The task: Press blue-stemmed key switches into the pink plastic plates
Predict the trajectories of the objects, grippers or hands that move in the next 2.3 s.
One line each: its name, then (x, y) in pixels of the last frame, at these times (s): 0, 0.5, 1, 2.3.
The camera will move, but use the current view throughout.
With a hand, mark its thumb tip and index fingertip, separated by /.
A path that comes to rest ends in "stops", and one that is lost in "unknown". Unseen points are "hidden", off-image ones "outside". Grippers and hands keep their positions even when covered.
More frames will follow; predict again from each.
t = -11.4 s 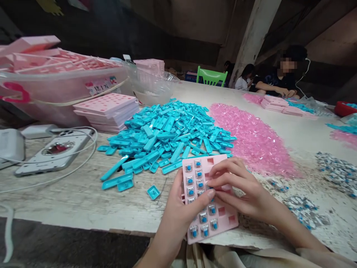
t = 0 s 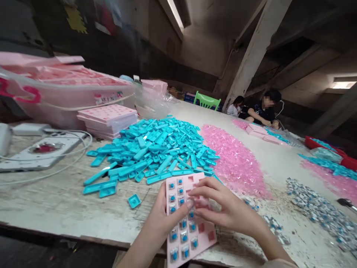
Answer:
blue-stemmed key switch: hidden (190, 212) (189, 202) (190, 203)
left hand: (196, 194)/(184, 181) (193, 195)/(183, 182) (182, 187)/(182, 180) (185, 186)/(183, 181)
right hand: (200, 206)/(192, 195) (192, 204)/(190, 202) (192, 206)/(187, 203) (191, 206)/(192, 213)

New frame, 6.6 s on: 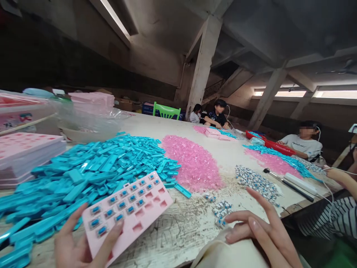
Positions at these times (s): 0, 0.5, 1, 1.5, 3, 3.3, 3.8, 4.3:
pink plastic switch plate: (128, 214) (155, 227) (176, 245) (177, 240) (178, 230) (178, 230) (176, 232) (175, 232)
blue-stemmed key switch: (141, 203) (164, 215) (184, 236) (182, 232) (181, 225) stops
blue-stemmed key switch: hidden hidden hidden hidden hidden hidden (189, 223) (186, 233)
left hand: (122, 211)/(90, 199) (145, 218)/(132, 204) (157, 242)/(153, 221) (166, 262)/(176, 238) (176, 249)/(181, 221) (177, 249)/(179, 222) (160, 228)/(165, 226) (161, 230)/(164, 229)
right hand: (251, 215)/(246, 188) (213, 202)/(208, 198) (211, 200)/(207, 198) (203, 203)/(202, 196) (191, 217)/(186, 214) (190, 215)/(186, 213) (190, 216)/(189, 219) (189, 228)/(189, 232)

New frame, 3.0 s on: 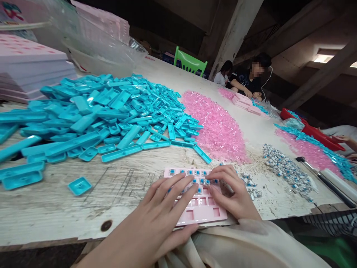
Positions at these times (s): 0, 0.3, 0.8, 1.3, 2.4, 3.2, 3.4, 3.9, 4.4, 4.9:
blue-stemmed key switch: hidden hidden (208, 192) (204, 202) (211, 185) (208, 190) stops
left hand: (192, 215)/(200, 188) (194, 216)/(198, 188) (176, 188)/(181, 186) (176, 190)/(180, 191) (179, 193)/(184, 192) (178, 195)/(184, 192) stops
right hand: (211, 186)/(206, 182) (210, 184)/(206, 181) (210, 185)/(209, 188) (210, 199)/(208, 202) (210, 192)/(209, 188) (208, 194)/(205, 190) (209, 194)/(201, 192) (208, 191)/(207, 191) (211, 189)/(207, 190) (208, 190)/(208, 191)

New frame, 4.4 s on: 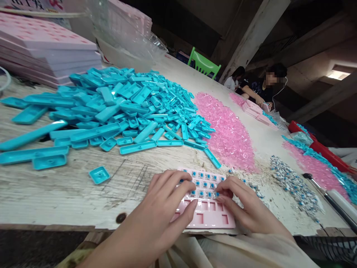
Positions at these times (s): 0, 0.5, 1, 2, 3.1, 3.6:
right hand: (221, 196)/(217, 196) (218, 196)/(217, 197) (217, 196)/(219, 200) (223, 196)/(225, 204) (221, 194)/(228, 209) (225, 180)/(239, 199)

